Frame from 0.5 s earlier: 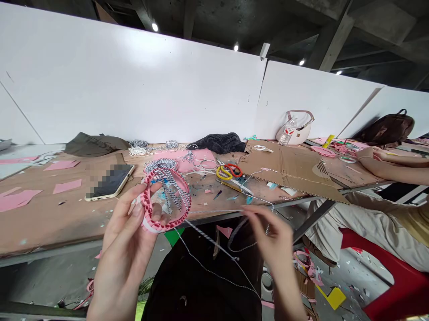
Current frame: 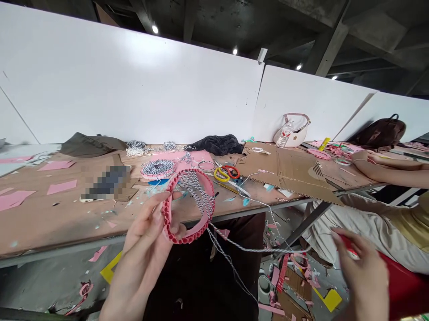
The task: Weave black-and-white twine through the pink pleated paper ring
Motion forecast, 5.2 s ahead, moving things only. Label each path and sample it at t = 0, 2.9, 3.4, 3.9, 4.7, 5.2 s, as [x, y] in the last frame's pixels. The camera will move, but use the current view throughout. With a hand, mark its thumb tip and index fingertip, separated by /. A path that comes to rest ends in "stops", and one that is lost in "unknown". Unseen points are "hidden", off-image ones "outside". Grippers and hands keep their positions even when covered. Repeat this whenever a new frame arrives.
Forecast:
pink pleated paper ring: [189, 206] [179, 213] [164, 210] [163, 212] [147, 208] [174, 210]
black-and-white twine: [245, 249] [202, 265] [215, 265] [223, 266] [205, 265] [188, 265]
left hand: [161, 210]/[161, 195] [186, 243]/[190, 227] [171, 238]/[173, 225] [170, 244]/[170, 235] [159, 238]/[154, 225] [183, 240]/[183, 229]
right hand: [333, 234]/[335, 230] [198, 241]/[192, 235] unknown

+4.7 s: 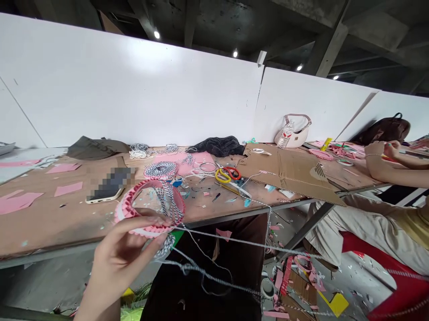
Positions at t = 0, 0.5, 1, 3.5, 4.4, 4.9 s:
pink pleated paper ring: [150, 208] [176, 209] hidden [161, 206] [175, 206] [183, 218]
black-and-white twine: [207, 264] [189, 263] [180, 245] [189, 238] [183, 274] [186, 271]
left hand: [161, 236]/[157, 224] [185, 239]/[185, 227] unknown

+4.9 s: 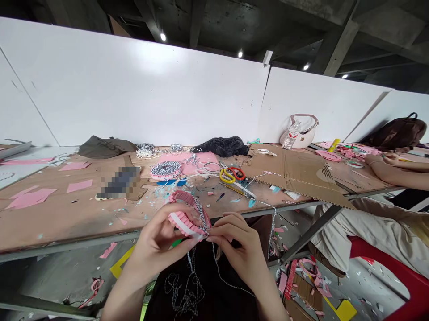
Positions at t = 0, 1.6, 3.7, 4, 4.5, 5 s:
pink pleated paper ring: [189, 216] [185, 216] [195, 217] [195, 219] [192, 219] [199, 220]
black-and-white twine: [192, 267] hidden [224, 261] [194, 260] [237, 220] [230, 260]
left hand: [193, 236]/[191, 212] [196, 238]/[199, 227] [209, 235]/[206, 212] [208, 237]/[210, 214] [202, 236]/[203, 212] [208, 239]/[211, 216]

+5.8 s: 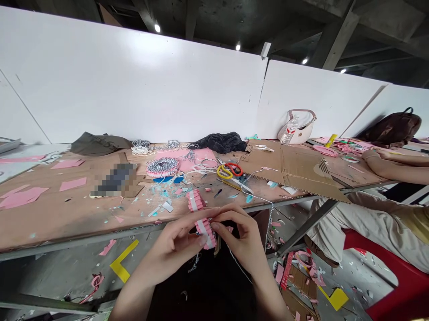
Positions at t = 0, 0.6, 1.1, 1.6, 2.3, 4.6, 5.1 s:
pink pleated paper ring: [202, 220] [202, 221] [190, 212] [195, 214] [195, 215] [138, 193] [163, 192]
black-and-white twine: [231, 254] [237, 263] [187, 264] [228, 253] [236, 213] hidden [218, 248]
left hand: [207, 236]/[215, 209] [201, 235]/[213, 213] [189, 222]/[196, 209] [193, 221]/[204, 211] [195, 221]/[206, 213] [162, 228]/[153, 237] [171, 217]/[105, 182]
right hand: [213, 224]/[211, 226] [220, 222]/[217, 226] [319, 199]/[319, 201] [317, 227]/[316, 221] [248, 212]/[246, 214] unknown

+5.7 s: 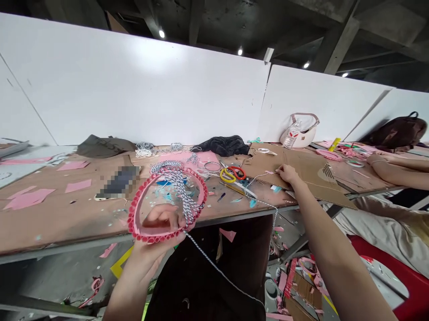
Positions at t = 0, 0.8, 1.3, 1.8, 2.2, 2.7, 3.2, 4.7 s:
pink pleated paper ring: [168, 204] [195, 206] [194, 209] [191, 215] [191, 217] [195, 223] [193, 227] [182, 219]
black-and-white twine: [225, 275] [231, 281] [232, 282] [228, 282] [225, 282] [224, 291] [220, 286] [212, 289]
left hand: [189, 230]/[177, 211] [185, 221]/[193, 215] [183, 222]/[189, 215] [179, 233]/[193, 203] [174, 238]/[195, 206] [179, 244]/[198, 215] [174, 240]/[190, 219] [189, 225]/[184, 220]
right hand: [274, 169]/[277, 167] [273, 170]/[274, 169] [269, 162]/[268, 163] [256, 185]/[256, 180] [245, 199]/[242, 200] [223, 195]/[222, 194] [222, 192]/[222, 192] [213, 188]/[204, 188]

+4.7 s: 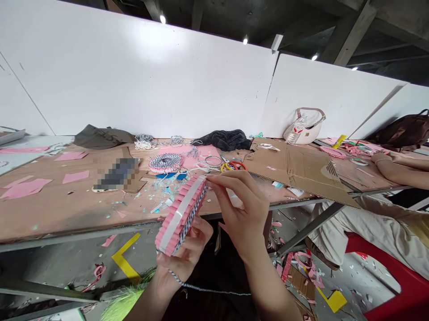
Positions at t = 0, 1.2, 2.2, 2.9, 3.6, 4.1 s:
pink pleated paper ring: [181, 214] [181, 222] [188, 206] [190, 205] [193, 209] [190, 224]
black-and-white twine: [211, 291] [213, 293] [219, 267] [205, 198] [209, 203] [212, 290]
left hand: [188, 219]/[183, 215] [193, 220]/[198, 225] [199, 229]/[197, 239] [197, 225]/[190, 243] [194, 227]/[186, 244] [132, 218]/[177, 234]
right hand: [214, 183]/[205, 183] [220, 190]/[217, 191] [209, 233]/[195, 235] [209, 242]/[191, 244] [200, 241]/[185, 245] [215, 233]/[217, 234]

